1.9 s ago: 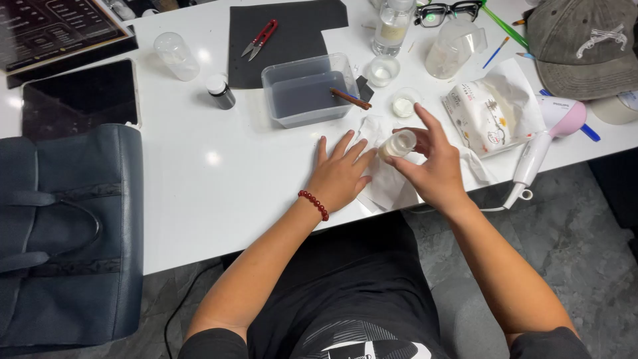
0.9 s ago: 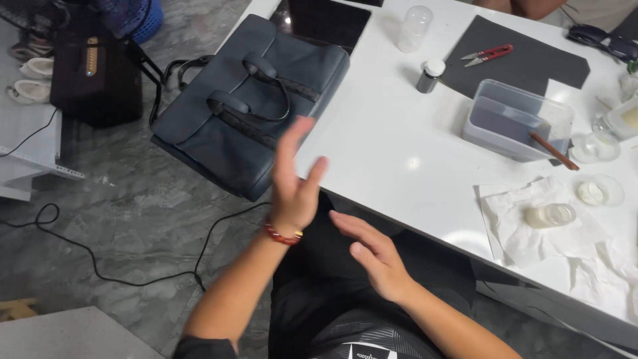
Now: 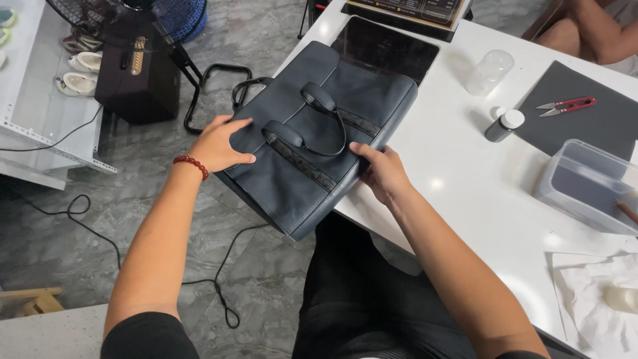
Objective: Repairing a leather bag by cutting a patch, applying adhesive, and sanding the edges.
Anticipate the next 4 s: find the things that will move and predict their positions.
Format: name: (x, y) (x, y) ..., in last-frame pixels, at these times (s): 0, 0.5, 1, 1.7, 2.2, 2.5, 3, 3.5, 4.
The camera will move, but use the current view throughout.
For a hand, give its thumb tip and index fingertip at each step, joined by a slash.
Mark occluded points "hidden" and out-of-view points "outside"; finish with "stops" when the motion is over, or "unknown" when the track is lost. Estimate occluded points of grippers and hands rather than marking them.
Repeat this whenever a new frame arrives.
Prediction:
dark blue leather bag: (314, 138) (343, 187) (405, 245) (402, 283) (405, 319) (424, 358) (438, 358) (445, 302) (447, 307)
left hand: (252, 163)/(250, 121) (253, 206)/(250, 161) (266, 259)/(265, 252) (290, 258)/(290, 248) (264, 288)/(263, 277) (285, 298)/(293, 288) (376, 313)/(374, 306) (374, 322)/(377, 316) (376, 331)/(384, 327)
right hand: (354, 145)/(357, 149) (393, 251)/(397, 212) (440, 321)/(434, 286) (503, 327)/(518, 320) (538, 247)/(554, 238) (635, 328)/(628, 306) outside outside (473, 358)/(468, 343)

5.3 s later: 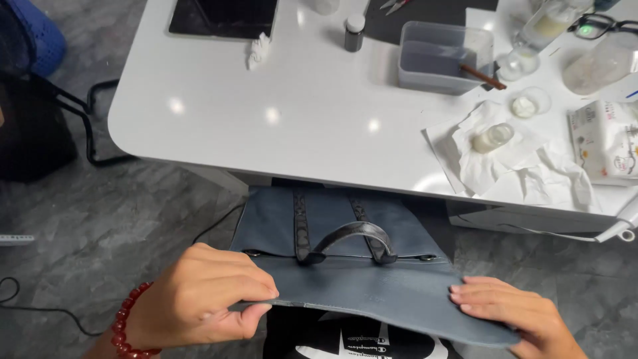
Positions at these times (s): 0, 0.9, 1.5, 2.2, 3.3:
dark blue leather bag: (354, 264) (399, 246) (386, 225) (408, 182) (369, 201)
left hand: (264, 301)/(266, 290) (288, 215)/(278, 194) (230, 199)/(253, 171) (250, 164)/(296, 177) (212, 191)/(267, 188)
right hand: (481, 338)/(468, 301) (545, 216)/(555, 195) (561, 193)/(563, 177) (315, 275)/(267, 234) (570, 233)/(571, 212)

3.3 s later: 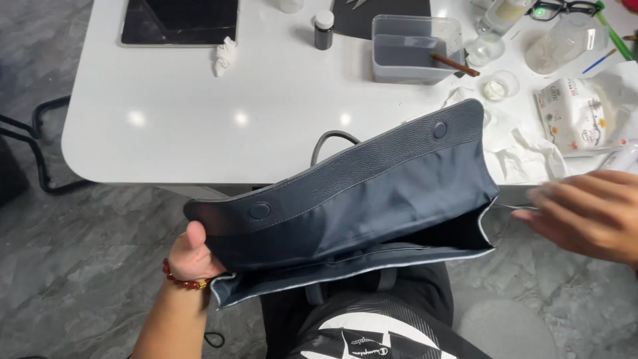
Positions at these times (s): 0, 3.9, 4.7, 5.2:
dark blue leather bag: (354, 214) hidden (363, 246) (363, 246)
right hand: (541, 221)/(539, 201) (488, 175)/(491, 161) (479, 14)/outside (393, 22)/(377, 12)

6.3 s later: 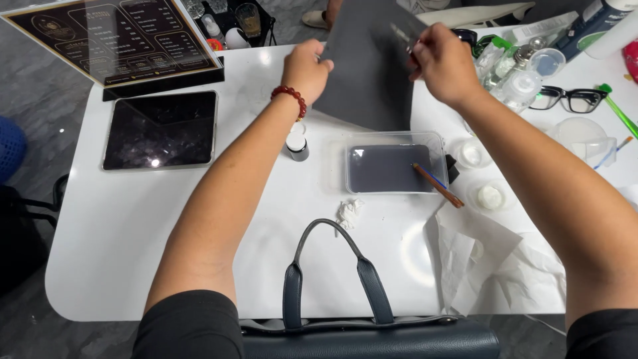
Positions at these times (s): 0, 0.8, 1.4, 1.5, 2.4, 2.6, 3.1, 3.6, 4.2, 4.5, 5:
black sandpaper sheet: (369, 65) (259, 161) (293, 201) (296, 201) (284, 231) (286, 234) (284, 241) (283, 227) (284, 226) (281, 224) (298, 226)
red thread snips: (410, 46) (402, 268) (407, 303) (411, 309) (386, 344) (384, 333) (385, 352) (395, 353) (406, 337) outside outside
left hand: (330, 63)/(323, 54) (181, 228)/(179, 225) (211, 264)/(206, 260) (212, 265)/(207, 261) (194, 278)/(183, 261) (194, 280)/(185, 258) (199, 282)/(188, 258) (199, 259)/(185, 257) (195, 269)/(180, 264) (193, 268)/(178, 255) (177, 285)/(137, 217)
right hand: (417, 47)/(419, 47) (396, 207)/(375, 195) (390, 239)/(376, 241) (393, 242)/(379, 244) (376, 261)/(362, 254) (378, 257)/(359, 249) (378, 262)/(361, 270) (386, 262)/(367, 268) (402, 258)/(373, 254) (404, 274)/(372, 245) (400, 271)/(401, 273)

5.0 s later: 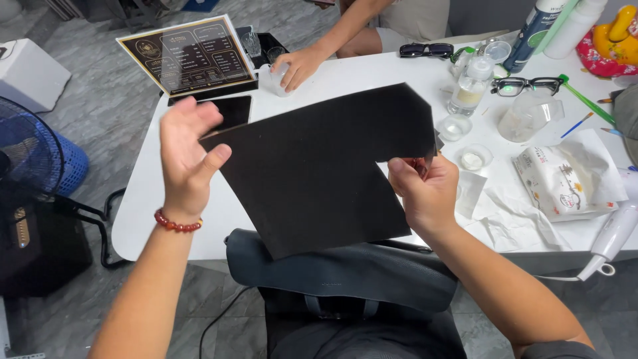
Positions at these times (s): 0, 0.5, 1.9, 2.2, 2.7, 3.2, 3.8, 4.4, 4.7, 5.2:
black sandpaper sheet: (317, 170) (375, 180) (364, 143) (361, 142) (355, 142) (354, 144) (356, 149) (354, 151) (355, 155) (354, 157)
red thread snips: (427, 160) (435, 163) (395, 154) (392, 152) (389, 154) (388, 154) (389, 155) (388, 154) stops
left hand: (233, 152)/(208, 108) (386, 153)/(387, 78) (375, 112)/(388, 76) (372, 113)/(385, 76) (364, 117)/(375, 80) (366, 110)/(377, 83) (373, 109)/(387, 85) (374, 110)/(384, 92) (377, 115)/(386, 97) (377, 115)/(386, 99)
right hand: (396, 162)/(397, 166) (400, 166)/(402, 166) (403, 160)/(389, 165) (400, 161)/(383, 158) (397, 163)/(379, 162) (395, 162)/(379, 160) (395, 160)/(389, 178) (394, 159)/(391, 182) (395, 160)/(393, 182) (395, 160)/(398, 188)

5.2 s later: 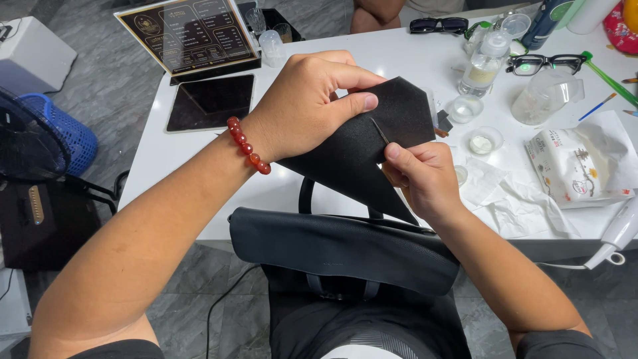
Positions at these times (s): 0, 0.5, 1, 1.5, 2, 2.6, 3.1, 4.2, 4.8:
black sandpaper sheet: (349, 145) (285, 138) (287, 173) (283, 177) (281, 177) (281, 176) (281, 176) (285, 178) (292, 177)
red thread snips: (385, 139) (386, 141) (368, 160) (363, 166) (363, 166) (360, 162) stops
left hand: (373, 99)/(382, 82) (317, 97)/(330, 72) (336, 133)/(350, 119) (335, 138)/(349, 124) (333, 140)/(347, 125) (334, 139)/(348, 123) (334, 139)/(348, 125) (342, 141)/(357, 128) (350, 141)/(366, 128)
right hand: (395, 147)/(398, 177) (396, 148)/(374, 144) (378, 166)/(363, 163) (374, 171)/(360, 170) (373, 171)/(361, 174) (371, 166)/(362, 177) (369, 167)/(359, 176) (367, 166)/(378, 187) (372, 163)/(384, 186)

